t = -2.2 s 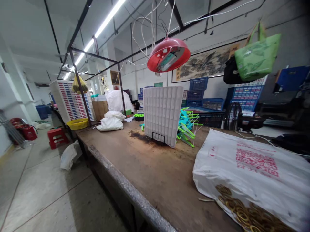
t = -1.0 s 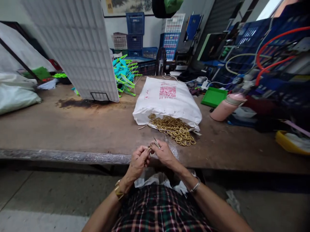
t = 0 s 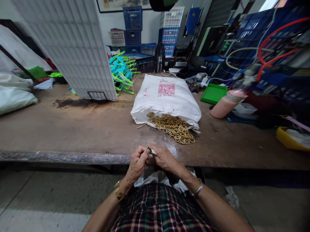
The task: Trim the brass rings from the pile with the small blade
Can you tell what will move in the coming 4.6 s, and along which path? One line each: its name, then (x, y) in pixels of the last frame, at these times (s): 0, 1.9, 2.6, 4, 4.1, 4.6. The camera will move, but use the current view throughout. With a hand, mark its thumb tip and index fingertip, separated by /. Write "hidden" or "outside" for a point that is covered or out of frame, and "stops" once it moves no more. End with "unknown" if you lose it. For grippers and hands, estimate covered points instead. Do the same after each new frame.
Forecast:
small blade with white handle: (153, 152) hidden (153, 141) (158, 136) (160, 131) (160, 131)
handful of brass rings: (148, 151) (146, 147) (147, 150) (145, 159) (144, 160) (141, 159)
left hand: (149, 151)/(148, 157) (145, 145)/(147, 148) (146, 147)/(147, 151) (147, 151)/(147, 156) (146, 150)/(147, 155) (144, 150)/(145, 152)

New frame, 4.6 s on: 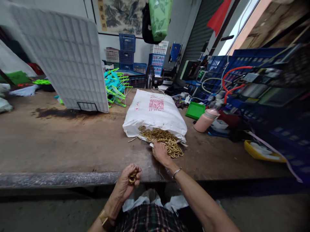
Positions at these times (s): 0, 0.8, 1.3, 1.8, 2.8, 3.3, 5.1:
small blade with white handle: (152, 145) (146, 159) (147, 159) (153, 166) (157, 164) (160, 164) (177, 148)
handful of brass rings: (133, 177) (134, 166) (135, 168) (142, 170) (145, 172) (152, 173) (151, 191)
left hand: (136, 166)/(137, 169) (139, 163)/(139, 166) (141, 165)/(140, 170) (145, 168)/(145, 171) (150, 170)/(149, 173) (155, 170)/(153, 175) (155, 184)/(152, 185)
right hand: (154, 147)/(154, 143) (140, 162)/(144, 168) (141, 161)/(141, 168) (147, 166)/(149, 172) (150, 166)/(151, 171) (155, 165)/(155, 171) (176, 149)/(177, 147)

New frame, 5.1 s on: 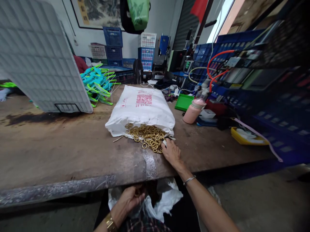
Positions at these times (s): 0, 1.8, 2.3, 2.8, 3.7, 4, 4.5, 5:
small blade with white handle: (165, 142) (148, 131) (137, 134) (137, 136) (136, 140) (165, 141) (159, 148) (158, 156)
pile of brass rings: (149, 137) (142, 144) (137, 147) (139, 146) (138, 151) (138, 149) (134, 148) (134, 148)
left hand: (143, 183)/(140, 184) (130, 128)/(130, 128) (127, 125)/(128, 129) (135, 126)/(138, 126) (129, 141)/(131, 141) (121, 149)/(122, 145) (147, 175)/(148, 170) (141, 167)/(141, 161)
right hand: (163, 144)/(165, 141) (145, 130)/(143, 129) (139, 135)/(130, 132) (142, 124)/(137, 126) (137, 141)/(131, 137) (161, 143)/(156, 138) (158, 149)/(159, 149) (154, 154)/(151, 153)

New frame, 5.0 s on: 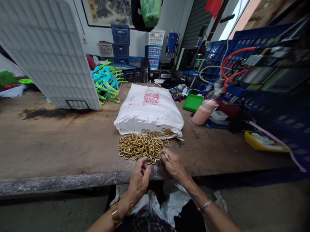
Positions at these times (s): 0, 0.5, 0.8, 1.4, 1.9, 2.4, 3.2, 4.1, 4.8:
small blade with white handle: (166, 156) (156, 164) (156, 165) (156, 168) (148, 176) (160, 162) (151, 162) (155, 164) (155, 164)
handful of brass rings: hidden (146, 166) (146, 170) (144, 175) (144, 175) (148, 180) (137, 180) (144, 169) (144, 167)
left hand: (149, 166)/(149, 159) (146, 168)/(148, 170) (147, 173)/(149, 174) (145, 173)/(145, 177) (145, 173)/(145, 179) (148, 180)/(150, 187) (140, 169)/(140, 173) (146, 172)/(149, 165) (147, 167)/(146, 170)
right hand: (162, 154)/(159, 153) (149, 162)/(149, 170) (148, 165)/(149, 173) (150, 168)/(149, 172) (151, 179)/(146, 177) (160, 164)/(158, 161) (153, 164)/(150, 162) (151, 164)/(150, 165) (146, 164)/(148, 169)

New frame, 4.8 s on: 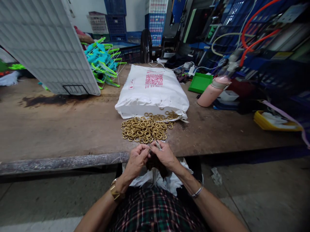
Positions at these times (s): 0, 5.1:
small blade with white handle: (158, 146) (149, 131)
left hand: (151, 148)/(150, 151) (144, 134)/(144, 140)
right hand: (150, 146)/(152, 150) (143, 132)/(143, 137)

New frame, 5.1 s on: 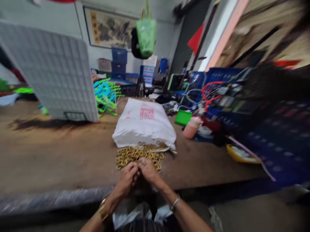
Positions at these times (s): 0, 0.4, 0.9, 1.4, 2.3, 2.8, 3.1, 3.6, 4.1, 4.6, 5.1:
small blade with white handle: (143, 162) (146, 162) (141, 172) (138, 170) (139, 165) (140, 167) (138, 169) (138, 170) (139, 172) (139, 168) (136, 176)
handful of brass rings: hidden (137, 172) (136, 172) (134, 171) (129, 175) (130, 176) (130, 177) (132, 177) (129, 182) stops
left hand: (139, 166)/(138, 172) (137, 169)/(136, 175) (138, 169)/(137, 173) (135, 167)/(134, 172) (129, 167)/(130, 172) (131, 170)/(128, 174) (132, 172)/(130, 175) (136, 172)/(134, 175) (132, 172)/(130, 174) (134, 177)/(132, 178) (131, 175)/(129, 178)
right hand: (137, 163)/(137, 169) (141, 162)/(140, 167) (143, 175)/(139, 174) (140, 171)/(138, 170) (132, 166)/(131, 171) (134, 167)/(132, 168) (134, 168)/(131, 166) unknown

